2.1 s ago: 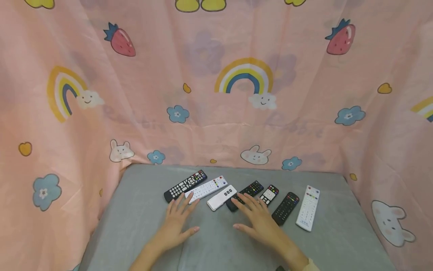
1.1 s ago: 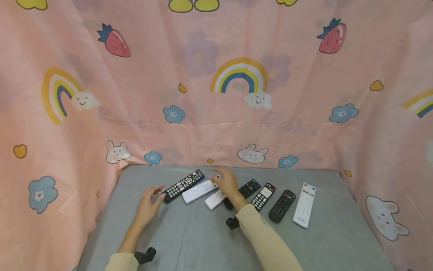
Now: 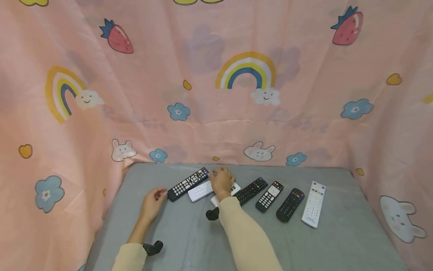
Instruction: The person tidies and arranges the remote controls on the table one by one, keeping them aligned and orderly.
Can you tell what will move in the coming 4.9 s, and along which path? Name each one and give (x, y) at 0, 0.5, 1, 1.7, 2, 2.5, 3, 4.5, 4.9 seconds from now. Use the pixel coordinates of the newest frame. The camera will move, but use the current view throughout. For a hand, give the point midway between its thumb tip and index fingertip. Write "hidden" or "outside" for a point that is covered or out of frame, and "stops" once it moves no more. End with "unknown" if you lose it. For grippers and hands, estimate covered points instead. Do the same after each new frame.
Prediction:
long black remote with white buttons: (188, 184) (189, 184) (189, 184) (189, 185) (189, 184) (189, 183) (189, 182) (182, 192) (181, 194)
left hand: (173, 190) (175, 190) (175, 191) (175, 190) (175, 190) (175, 190) (175, 190) (174, 209) (173, 212)
right hand: (217, 171) (217, 173) (215, 173) (216, 174) (216, 174) (216, 171) (216, 170) (204, 170) (201, 173)

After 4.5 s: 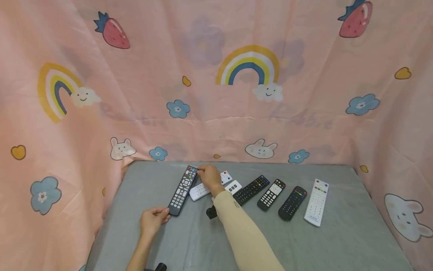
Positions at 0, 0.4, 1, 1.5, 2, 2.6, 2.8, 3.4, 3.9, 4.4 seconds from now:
long black remote with white buttons: (183, 191) (181, 193) (181, 196) (179, 195) (180, 199) (180, 199) (180, 199) (178, 197) stops
left hand: (175, 208) (174, 211) (176, 215) (173, 214) (178, 211) (182, 220) (181, 219) (177, 216) (177, 216) (177, 208)
right hand: (204, 169) (201, 171) (201, 172) (197, 172) (194, 176) (194, 175) (194, 175) (197, 174) (195, 175) (210, 166)

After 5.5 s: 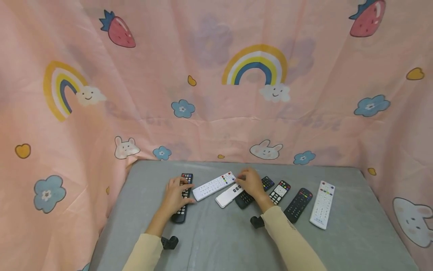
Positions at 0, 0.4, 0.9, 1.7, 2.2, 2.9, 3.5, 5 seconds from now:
long white remote with colored buttons: (214, 186) (214, 186) (214, 185) (215, 187) (215, 188) (213, 194) (208, 197) (200, 203)
left hand: (201, 192) (202, 193) (202, 193) (204, 195) (204, 199) (205, 210) (204, 217) (200, 226)
right hand: (243, 178) (242, 179) (241, 179) (241, 177) (241, 175) (234, 175) (225, 173) (214, 177)

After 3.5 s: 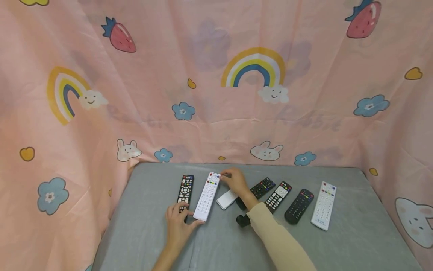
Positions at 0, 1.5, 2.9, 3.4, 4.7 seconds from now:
long white remote with colored buttons: (207, 196) (199, 202) (199, 202) (199, 203) (197, 191)
left hand: (205, 218) (201, 227) (201, 225) (201, 224) (208, 214)
right hand: (226, 175) (215, 179) (214, 179) (214, 179) (230, 176)

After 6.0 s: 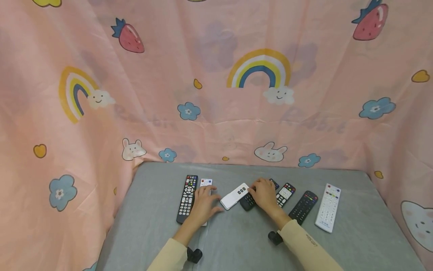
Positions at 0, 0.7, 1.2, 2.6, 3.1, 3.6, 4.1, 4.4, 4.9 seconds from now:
small white remote with few dark buttons: (235, 196) (235, 196) (235, 195) (229, 202) (225, 203) (223, 203) (221, 203) stops
left hand: (229, 203) (230, 203) (231, 204) (227, 216) (226, 219) (224, 218) stops
right hand: (255, 188) (256, 187) (255, 185) (242, 187) (237, 187) (234, 187) (232, 187) stops

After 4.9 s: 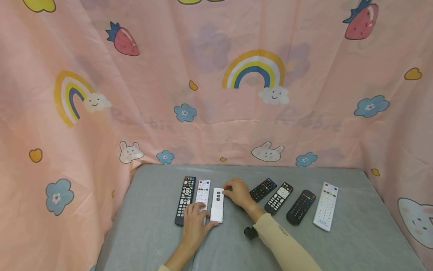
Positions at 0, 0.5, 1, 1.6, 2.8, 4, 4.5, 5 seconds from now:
small white remote with few dark buttons: (217, 205) (216, 205) (216, 205) (217, 216) stops
left hand: (220, 220) (220, 219) (220, 219) (219, 214) (237, 202) (246, 203) (247, 202) (247, 198)
right hand: (229, 189) (229, 190) (229, 189) (231, 188) (279, 178) (282, 183) (282, 183) (282, 177)

